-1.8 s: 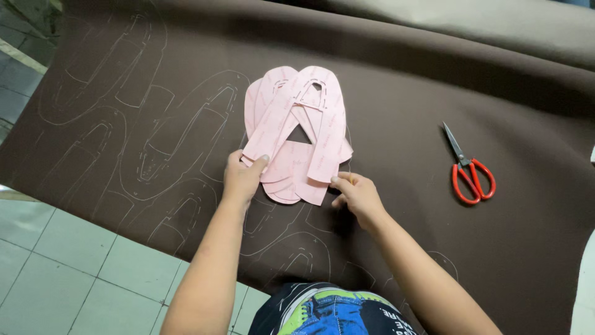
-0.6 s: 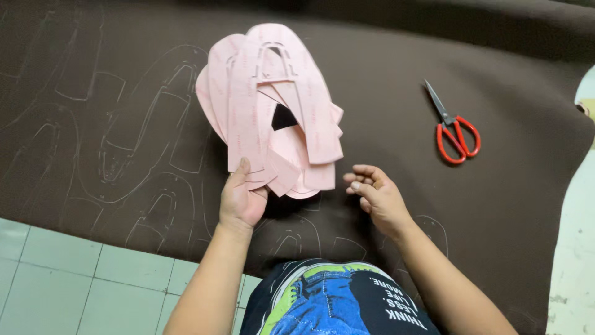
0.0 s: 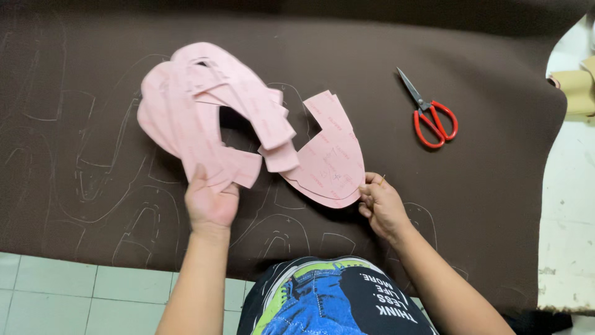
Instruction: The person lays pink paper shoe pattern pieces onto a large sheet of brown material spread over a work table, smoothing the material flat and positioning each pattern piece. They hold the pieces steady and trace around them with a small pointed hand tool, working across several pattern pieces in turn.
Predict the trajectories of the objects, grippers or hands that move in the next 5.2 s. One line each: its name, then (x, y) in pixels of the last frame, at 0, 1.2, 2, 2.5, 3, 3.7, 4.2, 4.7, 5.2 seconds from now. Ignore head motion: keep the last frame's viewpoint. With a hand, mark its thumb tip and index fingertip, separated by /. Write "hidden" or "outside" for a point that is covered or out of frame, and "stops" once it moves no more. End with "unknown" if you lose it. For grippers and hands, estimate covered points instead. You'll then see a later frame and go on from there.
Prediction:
short wide pink pattern piece: (328, 158) (558, 167) (593, 207) stops
pink U-shaped pattern piece: (218, 98) (307, 146) (351, 140) (385, 97) (322, 144) outside (567, 171) stops
pink U-shaped pattern piece: hidden hidden hidden hidden hidden (364, 147) (374, 138) (389, 134) (363, 156)
pink U-shaped pattern piece: (186, 116) (279, 145) (312, 142) (330, 148) (308, 147) (325, 143) (337, 141) (319, 127) (292, 131)
left hand: (199, 165)/(210, 146) (241, 187)/(275, 186) (295, 181)/(305, 171) (286, 177)/(311, 176) (277, 173)/(296, 166) (287, 193)/(292, 169) (308, 190)/(313, 170) (286, 170)/(300, 163) (268, 164)/(283, 161)
right hand: (361, 184)/(358, 176) (580, 194)/(587, 192) (385, 198)/(383, 186) (420, 211)/(425, 197) (359, 226)/(378, 193) outside (437, 204)/(439, 191) (418, 200)/(421, 187) (407, 218)/(407, 207)

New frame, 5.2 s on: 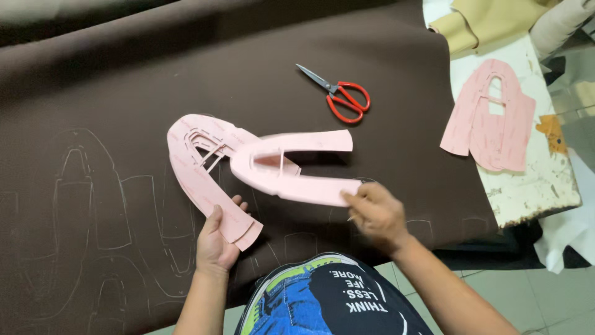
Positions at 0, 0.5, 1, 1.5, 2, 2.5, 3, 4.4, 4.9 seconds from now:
pink U-shaped pattern piece: (293, 166) (288, 171) (455, 65) (383, 121) (347, 120) (322, 158) (273, 162) (289, 164) (280, 164)
pink U-shaped pattern piece: (221, 167) (220, 169) (197, 170) (105, 199) (98, 192) stops
left hand: (215, 204)/(231, 194) (212, 206)/(228, 195) (184, 209)/(204, 196) (100, 240)/(106, 223) (131, 242)/(72, 258) (275, 233)/(242, 202) (266, 235)/(241, 206) (275, 208)/(259, 181) (265, 196)/(249, 171)
right hand: (352, 204)/(346, 195) (340, 218)/(344, 204) (498, 154)/(496, 155) (454, 157)/(456, 154) (425, 154)/(425, 150) (357, 106)/(357, 92) (279, 137)/(284, 117) (308, 169)/(322, 157) (304, 173)/(311, 165)

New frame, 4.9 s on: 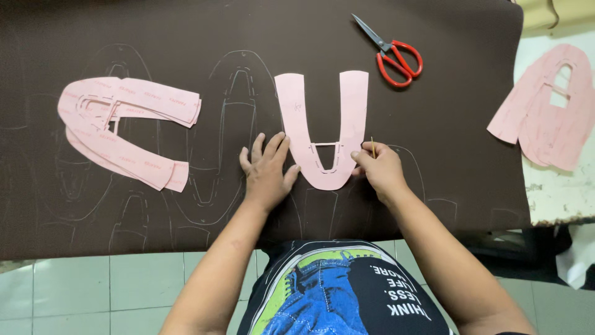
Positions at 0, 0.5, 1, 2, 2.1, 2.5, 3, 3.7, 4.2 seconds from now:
right hand: (350, 148)/(357, 141) (348, 146)/(356, 143) (350, 148)/(360, 141) (362, 139)/(366, 123) (358, 144)/(362, 125) (357, 146)/(361, 125) (360, 149)/(361, 125) stops

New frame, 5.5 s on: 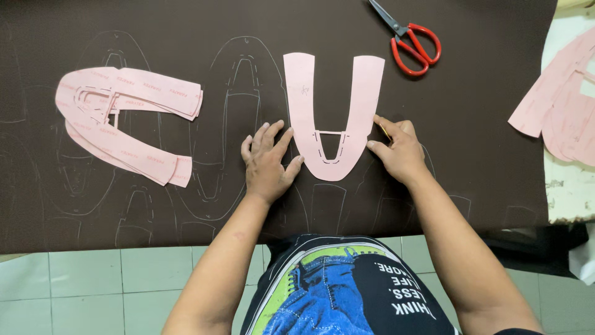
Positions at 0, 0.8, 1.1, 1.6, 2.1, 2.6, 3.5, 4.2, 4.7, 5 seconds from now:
red-handled scissors: (405, 36) (405, 36) (406, 56) (449, 67) (444, 58) stops
pink U-shaped pattern piece: (331, 121) (330, 134) (333, 143) (333, 143) (332, 140) (332, 138) (332, 138) (347, 130) stops
pink U-shaped pattern piece: (124, 114) (124, 114) (124, 114) (124, 114) (124, 114) (124, 114) (124, 114) (110, 135) (107, 135) (100, 131)
left hand: (302, 160)/(291, 131) (303, 172)/(299, 146) (309, 188)/(298, 155) (313, 194)/(301, 160) (308, 188)/(299, 152) (311, 188)/(297, 151) (311, 187)/(297, 152) (175, 158)/(113, 175) (175, 160)/(105, 174) (164, 159)/(96, 174)
right hand: (368, 144)/(372, 115) (366, 153)/(371, 125) (411, 82)/(425, 57) (450, 92)/(461, 78) (367, 129)/(374, 125) (366, 131)/(378, 120) (367, 131)/(381, 119) (377, 128)/(394, 115) (381, 125)/(398, 113) (375, 124)/(392, 110)

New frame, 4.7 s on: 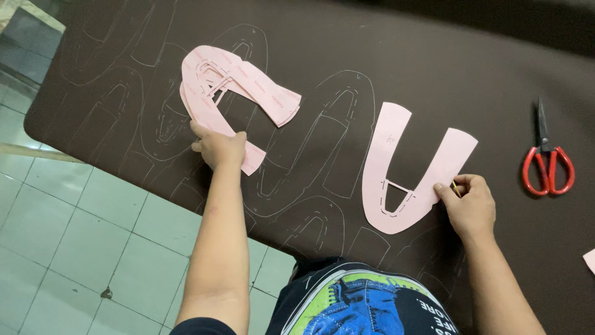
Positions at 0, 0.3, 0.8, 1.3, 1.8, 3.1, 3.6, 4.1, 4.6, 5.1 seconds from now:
pink U-shaped pattern piece: hidden hidden hidden hidden (330, 138) (288, 66) stops
pink U-shaped pattern piece: hidden hidden hidden hidden hidden (166, 125) (277, 115) (462, 128) (436, 134) (432, 137)
pink U-shaped pattern piece: (230, 97) (224, 91) (229, 80) (311, 79) (317, 105) (88, 144) (206, 115) (220, 98) (226, 110) (226, 110)
left hand: (244, 135)/(186, 122) (236, 131)/(180, 119) (228, 102)/(206, 105) (325, 174)/(325, 135) (247, 139)/(261, 129) (172, 195)/(161, 174) (222, 180)/(230, 166) (214, 144)/(198, 133) (348, 192)/(356, 173) (348, 196)/(357, 174)
right hand: (438, 186)/(459, 181) (434, 182)/(455, 177) (428, 179)/(449, 171) (327, 215)/(324, 184) (375, 172)/(364, 167) (330, 149)/(328, 138) (358, 156)/(352, 154) (487, 201)/(485, 193) (459, 200)/(463, 191) (453, 207)/(462, 199)

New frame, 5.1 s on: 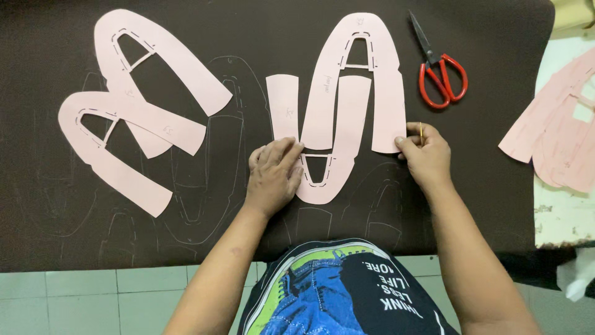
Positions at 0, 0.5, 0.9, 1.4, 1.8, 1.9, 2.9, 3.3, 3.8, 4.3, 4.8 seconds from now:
left hand: (300, 169)/(300, 145) (300, 171)/(299, 147) (299, 172)/(279, 140) (279, 168)/(271, 140) (273, 163)/(277, 137) (271, 161)/(278, 135) (282, 163)/(278, 134) stops
right hand: (399, 138)/(404, 127) (398, 141)/(405, 129) (398, 141)/(408, 133) (366, 169)/(370, 155) (362, 172)/(358, 161) (364, 172)/(358, 162) (364, 173)/(358, 161) (363, 174)/(357, 162) (381, 147)/(415, 128) (404, 136)/(408, 127) (403, 137)/(405, 121)

